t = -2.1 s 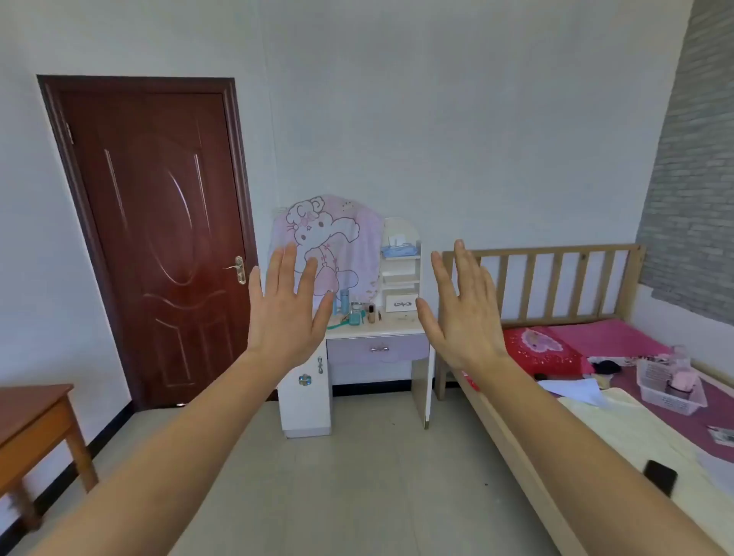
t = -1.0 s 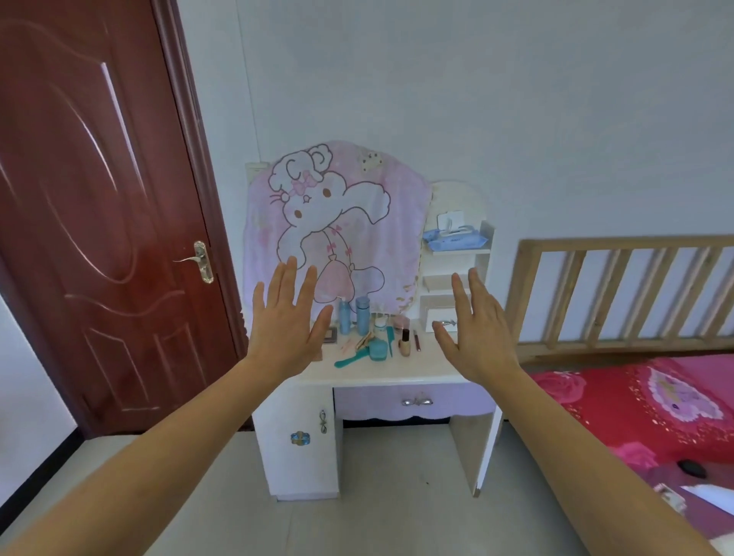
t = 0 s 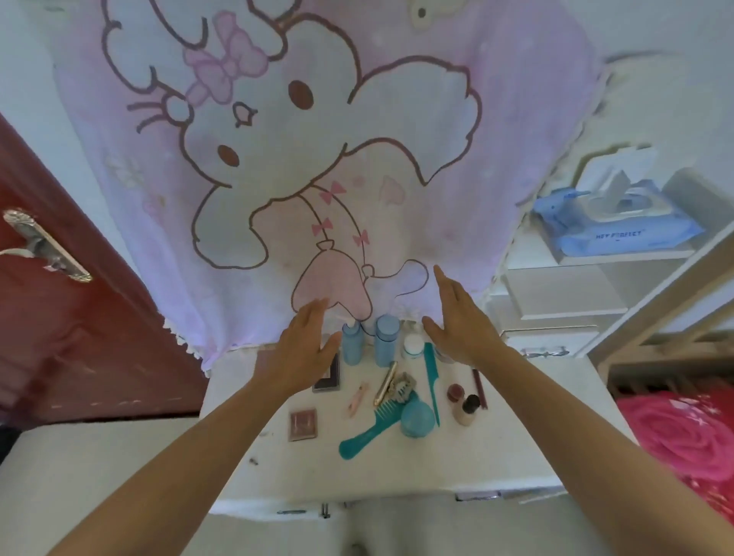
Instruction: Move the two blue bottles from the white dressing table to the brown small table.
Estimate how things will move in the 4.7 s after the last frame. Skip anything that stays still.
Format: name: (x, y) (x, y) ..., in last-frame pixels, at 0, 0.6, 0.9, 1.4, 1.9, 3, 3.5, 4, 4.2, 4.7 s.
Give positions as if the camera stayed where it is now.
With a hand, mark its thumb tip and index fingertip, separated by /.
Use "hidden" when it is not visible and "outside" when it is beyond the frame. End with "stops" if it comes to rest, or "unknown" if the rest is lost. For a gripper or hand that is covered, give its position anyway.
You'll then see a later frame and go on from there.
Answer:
blue pump bottle: (352, 343) (352, 343) (344, 345) (259, 296) (109, 483) hidden hidden hidden hidden hidden
blue bottle with round cap: (387, 340) (387, 340) (387, 337) (356, 280) (259, 350) hidden hidden hidden hidden hidden
left hand: (338, 331)/(327, 298) (363, 346)/(346, 330) (356, 346)/(345, 335) (281, 301)/(253, 282) (141, 464)/(70, 465) unknown
right hand: (425, 316)/(440, 265) (379, 348)/(390, 323) (377, 342)/(387, 325) (341, 287)/(356, 264) (247, 367)/(246, 319) unknown

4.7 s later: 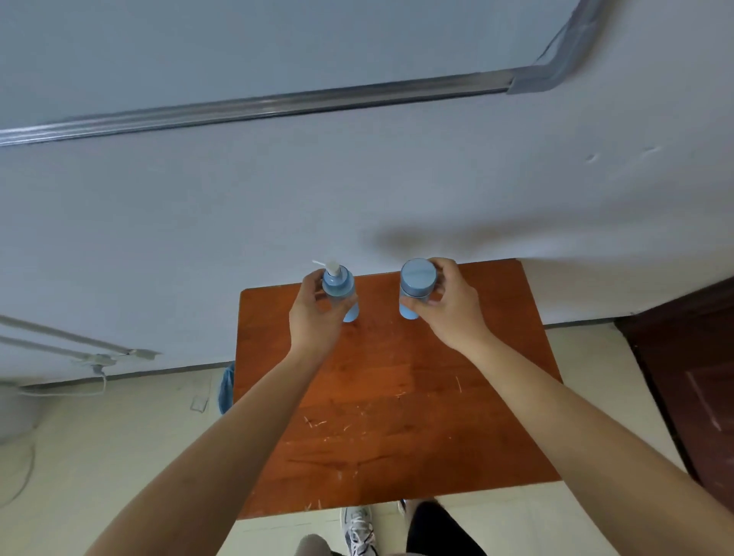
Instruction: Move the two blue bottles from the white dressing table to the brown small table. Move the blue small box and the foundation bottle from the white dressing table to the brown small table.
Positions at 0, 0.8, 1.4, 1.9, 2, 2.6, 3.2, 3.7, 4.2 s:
blue pump bottle: (339, 291) (350, 271) (353, 277) stops
blue bottle with round cap: (415, 287) (397, 263) stops
left hand: (353, 292)/(328, 270) (359, 279)/(342, 260) (310, 262)/(290, 226) (326, 325)/(307, 244) (417, 366)/(403, 275) unknown
right hand: (399, 300)/(423, 264) (387, 276)/(401, 248) (425, 231)/(433, 200) (551, 360)/(623, 300) (646, 444)/outside unknown

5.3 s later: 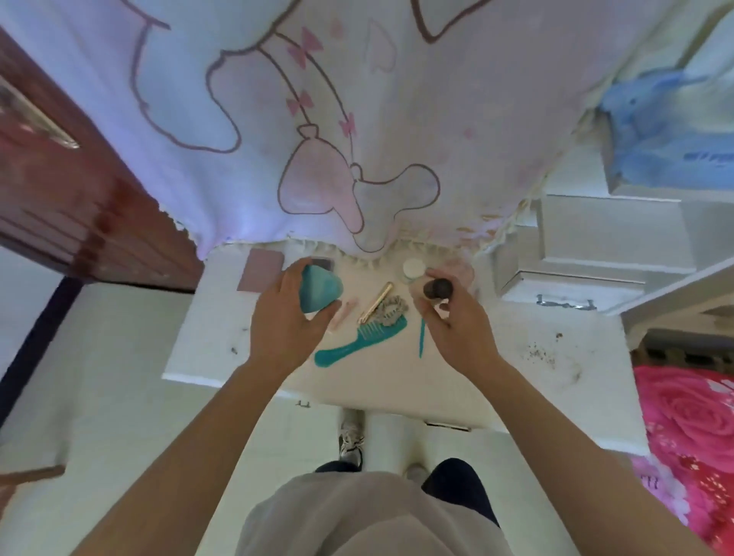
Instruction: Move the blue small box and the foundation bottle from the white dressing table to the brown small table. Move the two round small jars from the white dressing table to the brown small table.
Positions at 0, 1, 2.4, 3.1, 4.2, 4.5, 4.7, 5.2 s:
small round teal-blue box: (318, 288) outside outside outside stops
foundation bottle with black cap: (437, 291) outside outside outside outside stops
right hand: (419, 297)/(425, 274) outside outside outside outside outside outside outside

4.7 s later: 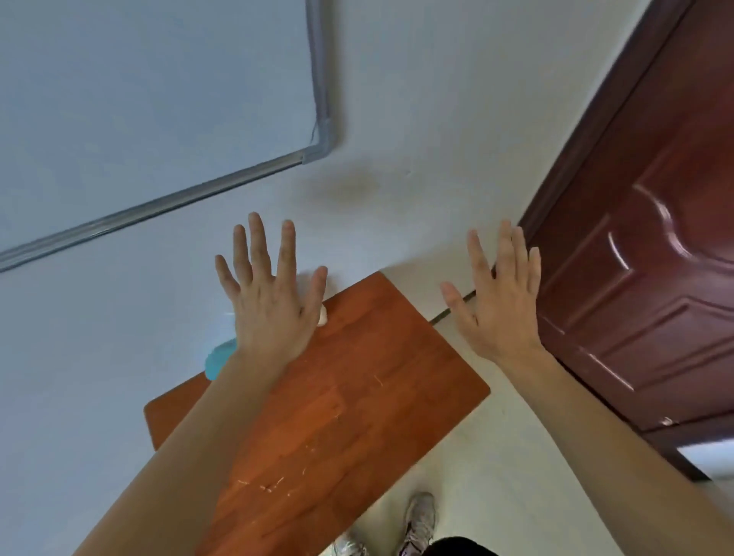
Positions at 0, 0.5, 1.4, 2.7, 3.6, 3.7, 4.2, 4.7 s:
left hand: (319, 271)/(285, 225) (665, 380)/(637, 283) unknown
right hand: (447, 281)/(477, 232) outside unknown

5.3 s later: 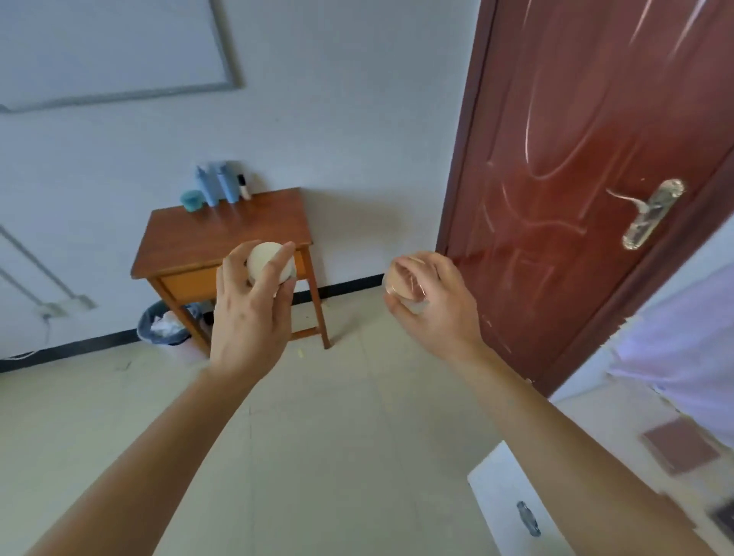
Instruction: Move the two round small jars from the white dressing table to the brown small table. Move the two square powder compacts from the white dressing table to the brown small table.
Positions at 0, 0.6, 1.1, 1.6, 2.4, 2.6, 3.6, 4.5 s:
small round jar with white lid: (270, 264) (182, 193) (157, 164) (145, 180) (170, 210) stops
small round pink jar: (406, 283) (267, 200) (223, 162) (203, 170) (255, 200) stops
left hand: (286, 279)/(287, 247) (192, 198)/(190, 176) (164, 165)/(154, 146) (148, 174)/(136, 163) (172, 206)/(163, 201) (172, 206)/(166, 201) (194, 131)/(192, 115) (328, 246)/(361, 219)
right hand: (391, 296)/(400, 263) (255, 206)/(260, 186) (212, 167)/(215, 149) (190, 174)/(198, 157) (245, 202)/(253, 193) (249, 198)/(256, 189) (244, 142)/(258, 124) (346, 346)/(388, 352)

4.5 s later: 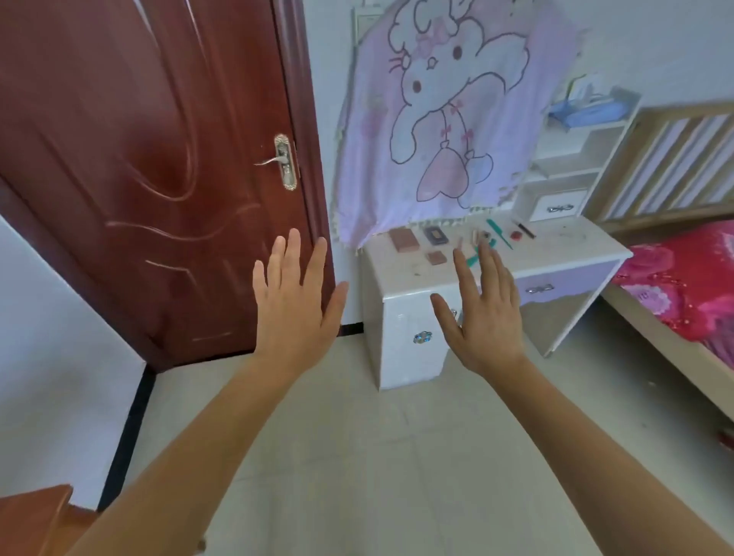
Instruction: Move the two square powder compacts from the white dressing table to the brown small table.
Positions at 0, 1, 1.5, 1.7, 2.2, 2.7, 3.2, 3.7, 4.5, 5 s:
pinkish-brown square compact: (404, 238) (404, 238) (404, 238) (404, 238) (405, 244) (402, 233) (393, 223) (364, 311) outside outside
black square compact: (436, 235) (436, 235) (436, 235) (436, 235) (437, 239) (437, 224) (419, 215) (367, 264) (35, 536) outside
left hand: (338, 284)/(318, 246) (436, 186)/(429, 169) (422, 226)/(409, 214) (420, 233)/(403, 223) (415, 251)/(405, 242) (414, 240)/(403, 234) (414, 223)/(394, 220) (395, 311)/(369, 297) outside outside
right hand: (440, 294)/(462, 253) (480, 199)/(485, 188) (452, 217)/(444, 208) (442, 228)/(435, 220) (440, 243)/(433, 235) (443, 229)/(434, 215) (432, 221)/(418, 212) (386, 276)/(367, 263) (85, 543)/(18, 548) outside

